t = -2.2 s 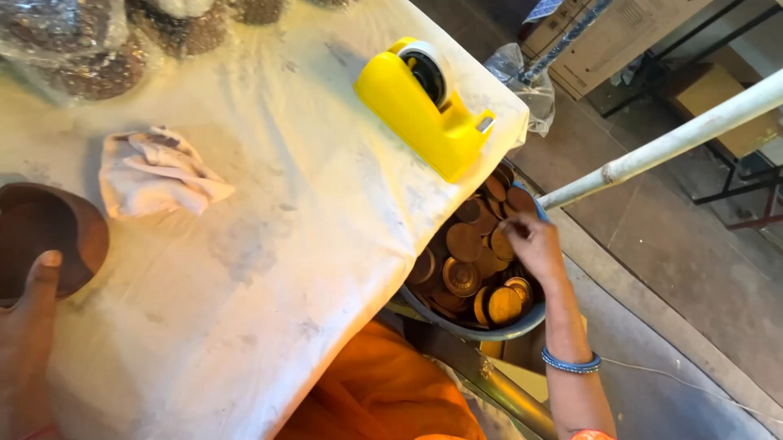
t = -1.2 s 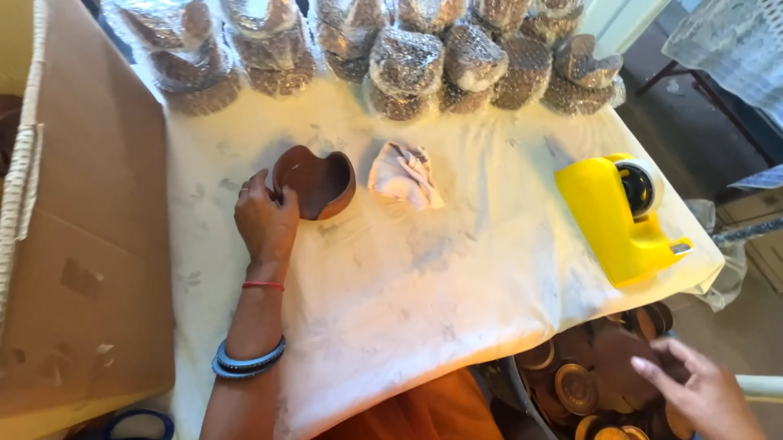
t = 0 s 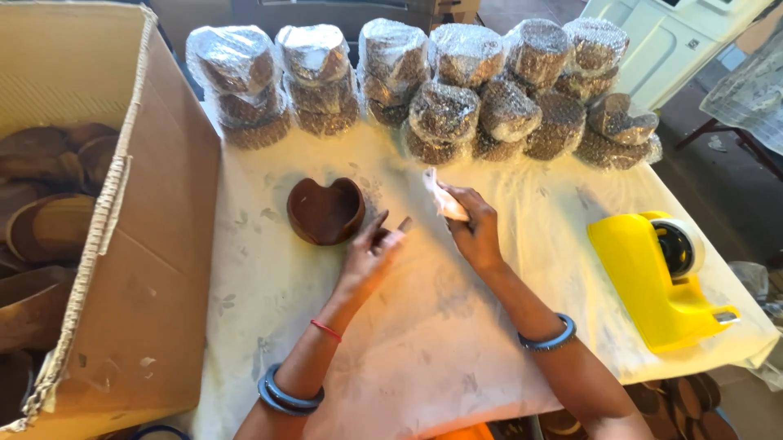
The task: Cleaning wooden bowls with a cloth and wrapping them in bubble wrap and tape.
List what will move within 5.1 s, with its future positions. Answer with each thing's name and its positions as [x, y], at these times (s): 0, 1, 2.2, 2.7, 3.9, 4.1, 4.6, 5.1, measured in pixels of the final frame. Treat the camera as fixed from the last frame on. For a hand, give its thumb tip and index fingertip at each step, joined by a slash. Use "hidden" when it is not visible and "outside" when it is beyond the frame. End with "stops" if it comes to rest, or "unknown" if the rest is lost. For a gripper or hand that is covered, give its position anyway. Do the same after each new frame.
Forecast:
pale pink cloth: [445, 198] [406, 239] [377, 274] [370, 273] [417, 244] [394, 269] [388, 252] [387, 254]
round wooden disc: [391, 233] [375, 237] [382, 239] [376, 235] [380, 228] [367, 244] [369, 248] [373, 252]
left hand: [406, 246]/[389, 215] [350, 222]/[379, 209] [346, 223]/[390, 214] [337, 224]/[378, 207] [344, 224]/[365, 214] [328, 222]/[362, 209] [341, 223]/[374, 203] [345, 225]/[382, 207]
right hand: [448, 216]/[438, 187] [410, 260]/[397, 239] [382, 287]/[360, 253] [377, 292]/[355, 251] [408, 247]/[406, 228] [395, 278]/[382, 239] [392, 269]/[377, 224] [391, 276]/[377, 225]

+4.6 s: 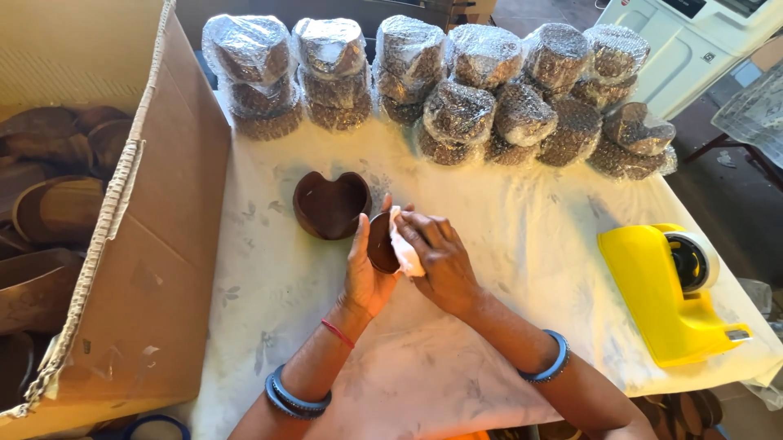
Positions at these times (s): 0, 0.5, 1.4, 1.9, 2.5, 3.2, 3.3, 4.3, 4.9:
pale pink cloth: [405, 247] [403, 249] [413, 262] [410, 269] [408, 265] [447, 231] [423, 252] [401, 248] [430, 266]
round wooden disc: [385, 242] [388, 246] [388, 241] [401, 248] [394, 250] [401, 250] [397, 249] [397, 256] [398, 234]
left hand: [358, 215]/[392, 196] [362, 217]/[399, 201] [361, 214]/[398, 202] [384, 221]/[416, 212] [370, 218]/[414, 212] [376, 219]/[411, 211] [374, 218]/[412, 211] [381, 229]/[417, 230] [376, 223]/[384, 217]
right hand: [408, 265]/[396, 219] [406, 272]/[396, 219] [422, 277]/[401, 253] [404, 275]/[398, 248] [402, 270]/[402, 245] [449, 223]/[456, 216] [423, 250]/[420, 229] [402, 268]/[393, 224] [417, 237]/[417, 245]

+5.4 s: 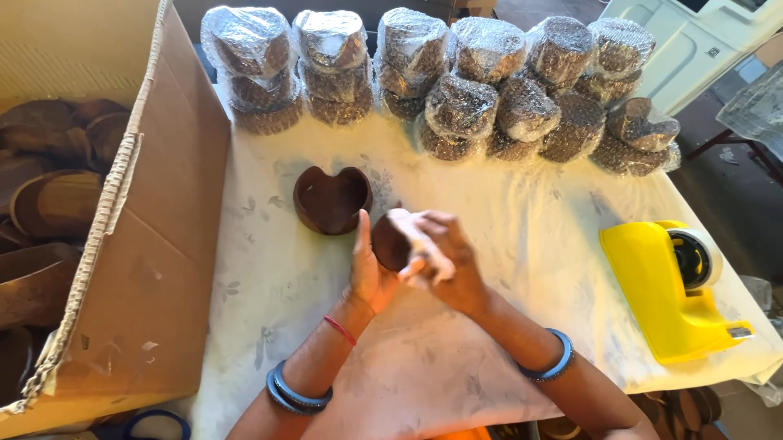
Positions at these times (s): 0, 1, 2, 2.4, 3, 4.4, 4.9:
pale pink cloth: [423, 248] [423, 241] [412, 251] [426, 246] [444, 239] [407, 261] [411, 258]
round wooden disc: [390, 242] [399, 246] [391, 243] [403, 248] [415, 242] [395, 222] [408, 221]
left hand: [361, 222]/[405, 215] [388, 223]/[404, 230] [365, 215]/[412, 208] [382, 231]/[414, 241] [405, 239]/[404, 231] [377, 225]/[399, 220] [387, 224]/[410, 226]
right hand: [417, 248]/[424, 216] [417, 245]/[419, 209] [410, 248]/[411, 203] [412, 246]/[411, 204] [428, 227]/[437, 217] [397, 269]/[394, 226] [413, 257]/[404, 229]

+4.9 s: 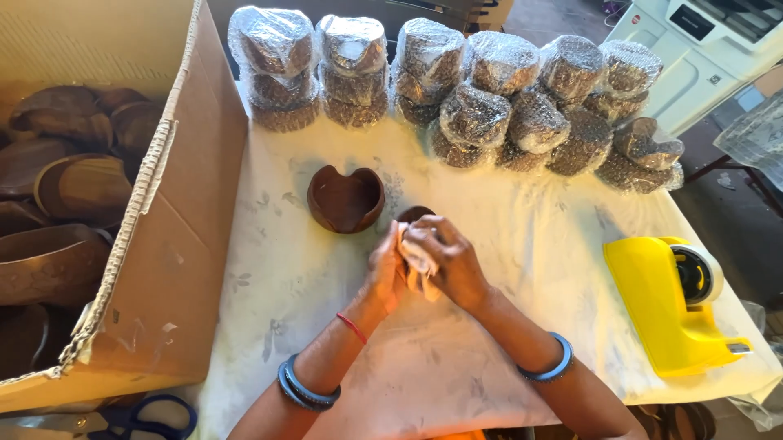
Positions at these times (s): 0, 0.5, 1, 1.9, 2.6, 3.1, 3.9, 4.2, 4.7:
dark wooden bowl with notched rim: [346, 199] [346, 199] [346, 199] [346, 199] [346, 199] [346, 199] [350, 196] [343, 203] [404, 213]
pale pink cloth: [418, 257] [430, 249] [451, 235] [436, 242] [428, 252] [427, 253] [427, 252] [465, 231] [472, 234]
round wooden disc: [415, 221] [413, 239] [413, 230] [417, 250] [395, 277] [375, 298] [348, 199] [341, 204] [401, 216]
left hand: [393, 223]/[416, 226] [399, 226]/[417, 220] [388, 217]/[408, 213] [408, 225]/[435, 219] [412, 266]/[401, 226] [388, 304]/[377, 267] [327, 196]/[335, 171] [328, 216]/[308, 192] [372, 224]/[365, 208]
right hand: [419, 256]/[413, 228] [436, 251]/[429, 217] [442, 227]/[447, 206] [430, 239]/[432, 203] [417, 236]/[428, 220] [419, 240]/[427, 222] [417, 238]/[427, 222] [455, 220]/[473, 192] [464, 215]/[483, 181]

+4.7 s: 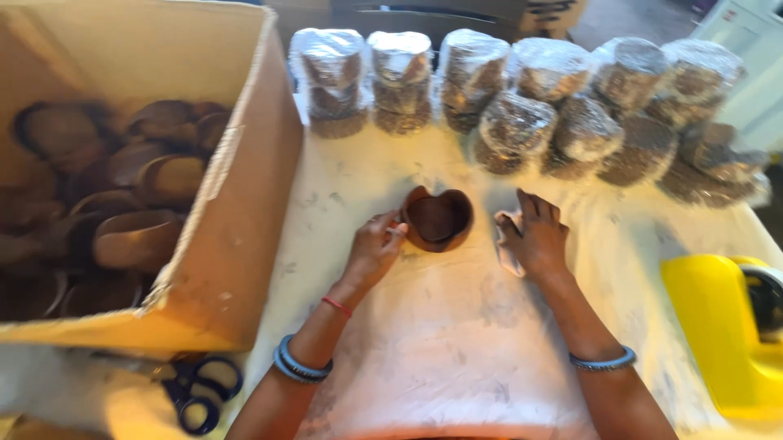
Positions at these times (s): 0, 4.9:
round wooden disc: [434, 221] [448, 204]
left hand: [405, 228]/[400, 213] outside

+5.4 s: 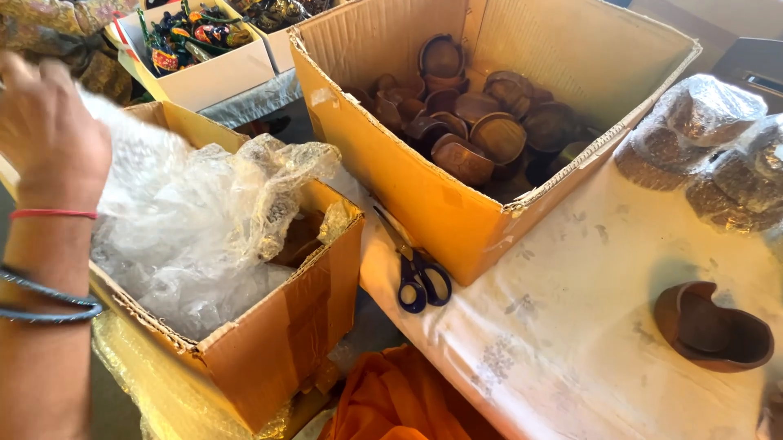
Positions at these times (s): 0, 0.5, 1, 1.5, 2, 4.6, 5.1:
bubble wrap sheet: [132, 165] [267, 69] [586, 347] [681, 352] [665, 344] [782, 426] [762, 405]
left hand: [74, 121]/[62, 104] [314, 209]/[326, 174] [636, 426]/[654, 422] [620, 362]/[626, 347] [597, 355]/[583, 354] unknown

